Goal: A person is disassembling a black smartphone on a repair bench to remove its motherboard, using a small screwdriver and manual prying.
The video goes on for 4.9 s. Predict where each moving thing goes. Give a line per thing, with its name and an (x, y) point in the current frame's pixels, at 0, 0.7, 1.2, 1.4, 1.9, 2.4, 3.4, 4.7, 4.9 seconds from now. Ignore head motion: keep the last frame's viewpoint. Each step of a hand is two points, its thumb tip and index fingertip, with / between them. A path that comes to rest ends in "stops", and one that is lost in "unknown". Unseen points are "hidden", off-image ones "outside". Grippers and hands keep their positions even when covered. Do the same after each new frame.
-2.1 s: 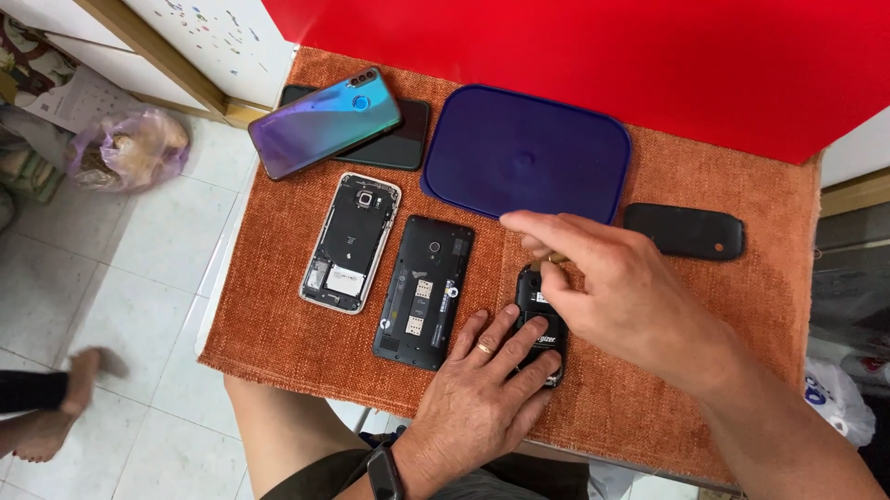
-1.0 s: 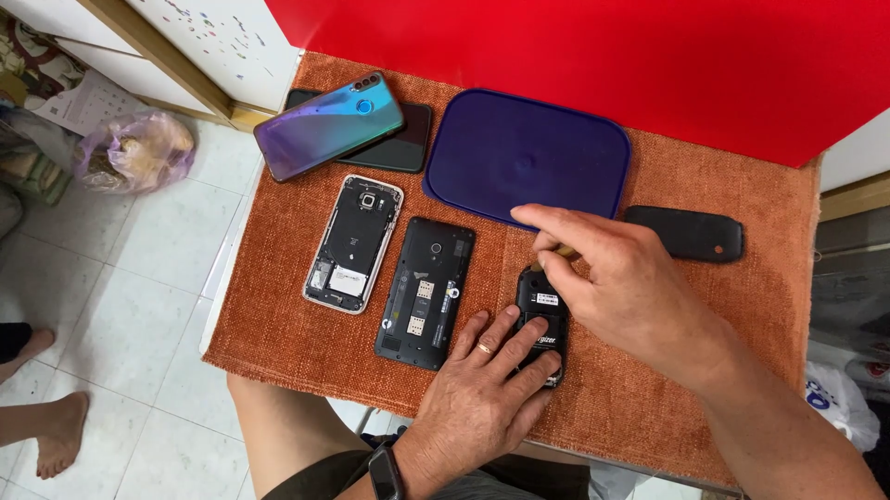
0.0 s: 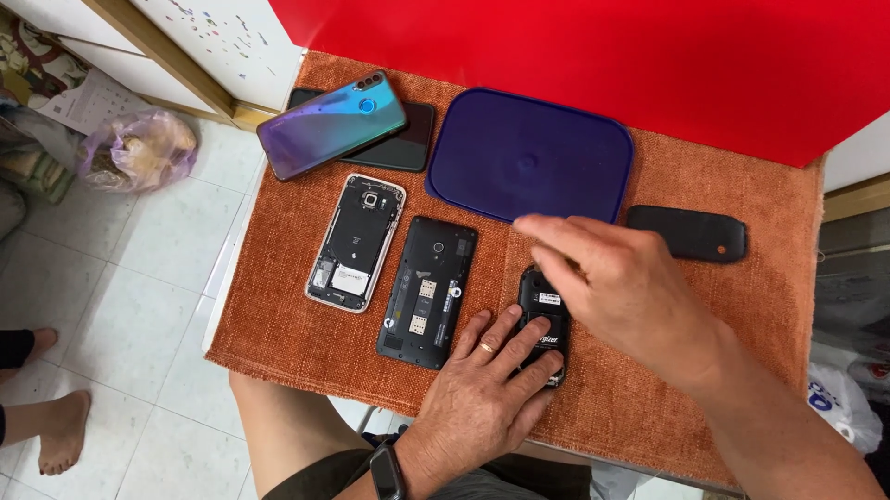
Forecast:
small gold screwdriver: (559, 258) (555, 259) (562, 256) (563, 255) (603, 179) (589, 168) (656, 142) (623, 265) (624, 285)
tiny silver screw: hidden hidden hidden hidden (530, 192) (512, 180) (588, 145) (600, 144) (600, 144)
left hand: (550, 393)/(558, 358) (551, 392)/(558, 357) (553, 392)/(558, 356) (555, 392)/(558, 357) (543, 395)/(544, 352) (520, 195)/(504, 166) (572, 165)/(566, 122) (562, 406)/(560, 378) (554, 399)/(531, 348)
right hand: (533, 251)/(519, 218) (537, 267)/(508, 220) (549, 257)/(518, 213) (550, 261)/(519, 213) (602, 176)/(606, 127) (585, 160)/(592, 124) (653, 128)/(669, 99) (611, 242)/(619, 211) (611, 263)/(617, 237)

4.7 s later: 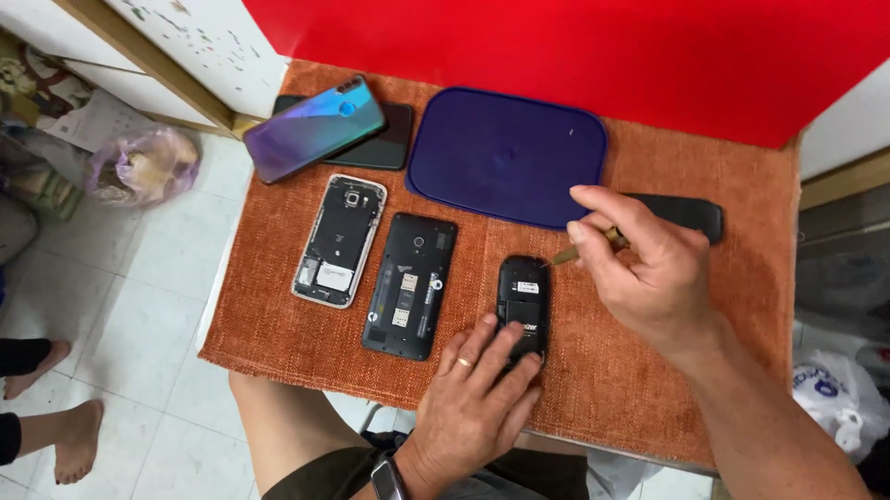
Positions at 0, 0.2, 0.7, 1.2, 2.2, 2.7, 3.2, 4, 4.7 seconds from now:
small gold screwdriver: (587, 246) (589, 266) (559, 361) (555, 360) (537, 384) (538, 382) hidden hidden hidden
left hand: (539, 389)/(536, 361) (532, 383)/(505, 333) (524, 377)/(514, 333) (524, 375)/(513, 338) (526, 374)/(516, 340) (522, 374)/(515, 341) (521, 371)/(513, 340) (525, 371)/(515, 339) (518, 366)/(512, 341)
right hand: (575, 224)/(579, 193) (576, 245)/(580, 219) (559, 350)/(556, 333) (553, 354)/(548, 340) (531, 405)/(528, 403) (522, 394)/(514, 380) (531, 379)/(537, 375) (559, 388)/(520, 375) (533, 410)/(498, 389)

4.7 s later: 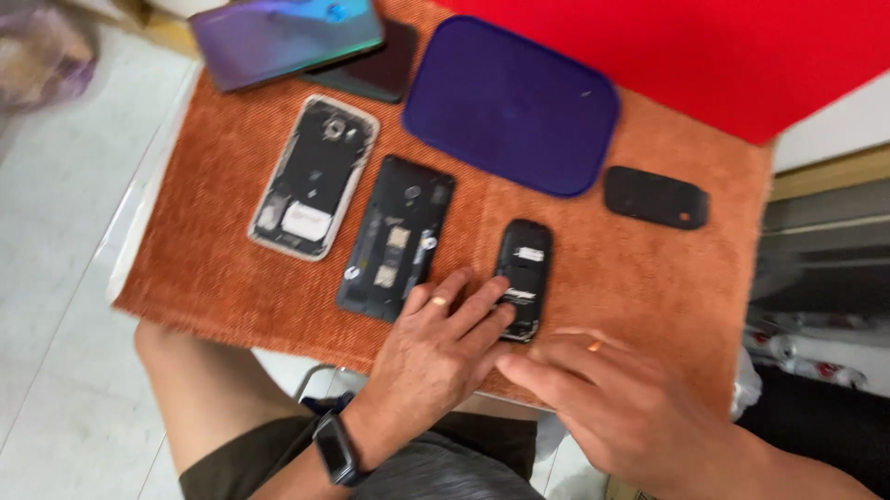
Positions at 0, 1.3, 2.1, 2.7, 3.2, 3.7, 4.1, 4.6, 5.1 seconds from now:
small gold screwdriver: hidden (534, 334) (553, 330) (558, 325) (553, 323) (549, 321) (546, 320) (550, 319) (553, 318)
left hand: (512, 336)/(507, 309) (517, 332)/(510, 299) (516, 326)/(509, 291) (516, 321)/(509, 285) (518, 323)/(509, 286) (516, 319)/(508, 284) (508, 320)/(517, 291) stops
right hand: (546, 383)/(505, 360) (560, 357)/(529, 329) (553, 339)/(551, 317) (557, 333)/(556, 309) (553, 341)/(544, 318) (562, 341)/(524, 325) (544, 327)/(537, 299) (569, 348)/(537, 325) (563, 327)/(556, 304)

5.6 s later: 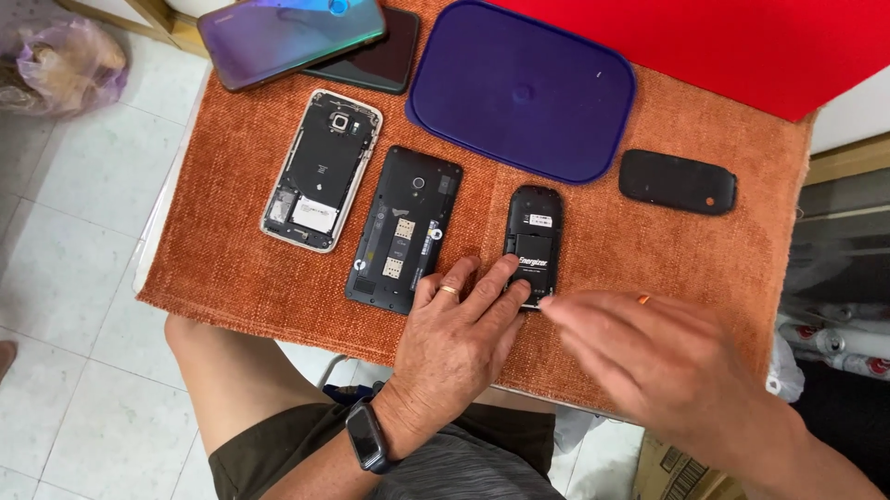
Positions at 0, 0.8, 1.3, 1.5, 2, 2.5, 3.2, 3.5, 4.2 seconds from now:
small gold screwdriver: (558, 310) (556, 309) (557, 310) (557, 311) (558, 312) (562, 313) (569, 315) (595, 319) (651, 314)
left hand: (521, 313)/(524, 283) (519, 314)/(525, 282) (520, 313)/(525, 283) (520, 313)/(524, 283) (520, 315)/(525, 283) (520, 312)/(525, 285) (519, 313)/(524, 285) (519, 313)/(525, 286) (569, 325)/(557, 287)
right hand: (564, 340)/(548, 305) (566, 318)/(556, 298) (564, 337)/(544, 304) (580, 337)/(540, 311) (579, 331)/(554, 302) (575, 320)/(556, 289) (569, 312)/(563, 287) (594, 333)/(592, 283) (646, 325)/(706, 257)

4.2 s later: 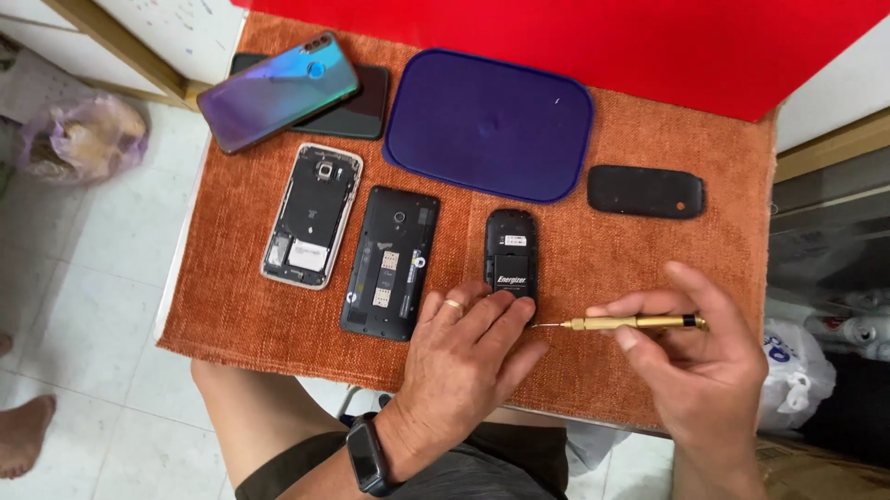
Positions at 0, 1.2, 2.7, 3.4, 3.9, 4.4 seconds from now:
small gold screwdriver: (623, 322) (675, 322) (574, 202) (570, 209) (561, 204) (563, 200)
tiny silver screw: (534, 326) (536, 115) stops
left hand: (546, 340)/(529, 304) (468, 335)/(474, 311) (520, 351)/(512, 309) stops
right hand: (620, 333)/(666, 263) (684, 320)/(703, 277) (559, 169)/(564, 148) (542, 177)/(532, 158) (557, 177)/(553, 159) (538, 172)/(551, 158)

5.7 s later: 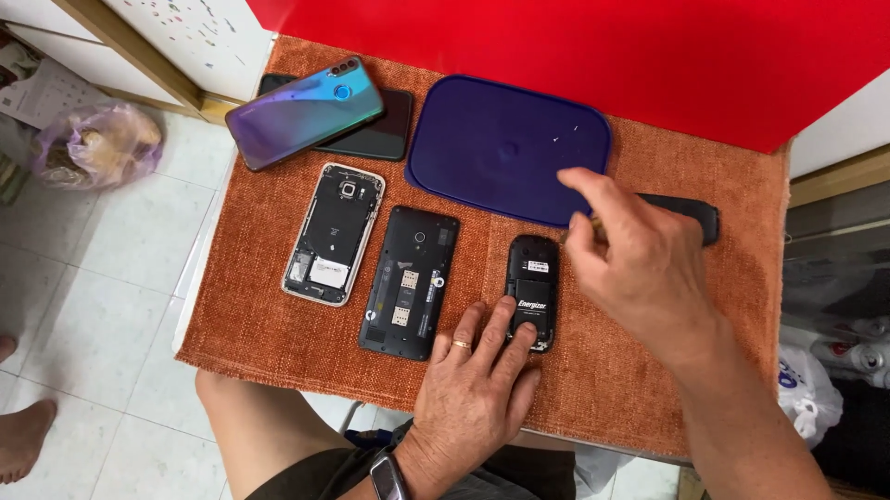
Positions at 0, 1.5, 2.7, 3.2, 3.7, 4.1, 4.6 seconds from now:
right hand: (588, 212)/(568, 174) (581, 236)/(549, 187) (581, 224)/(565, 179) (572, 207)/(571, 178) (573, 222)/(578, 174) (575, 223)/(569, 177) (574, 235)/(544, 184)

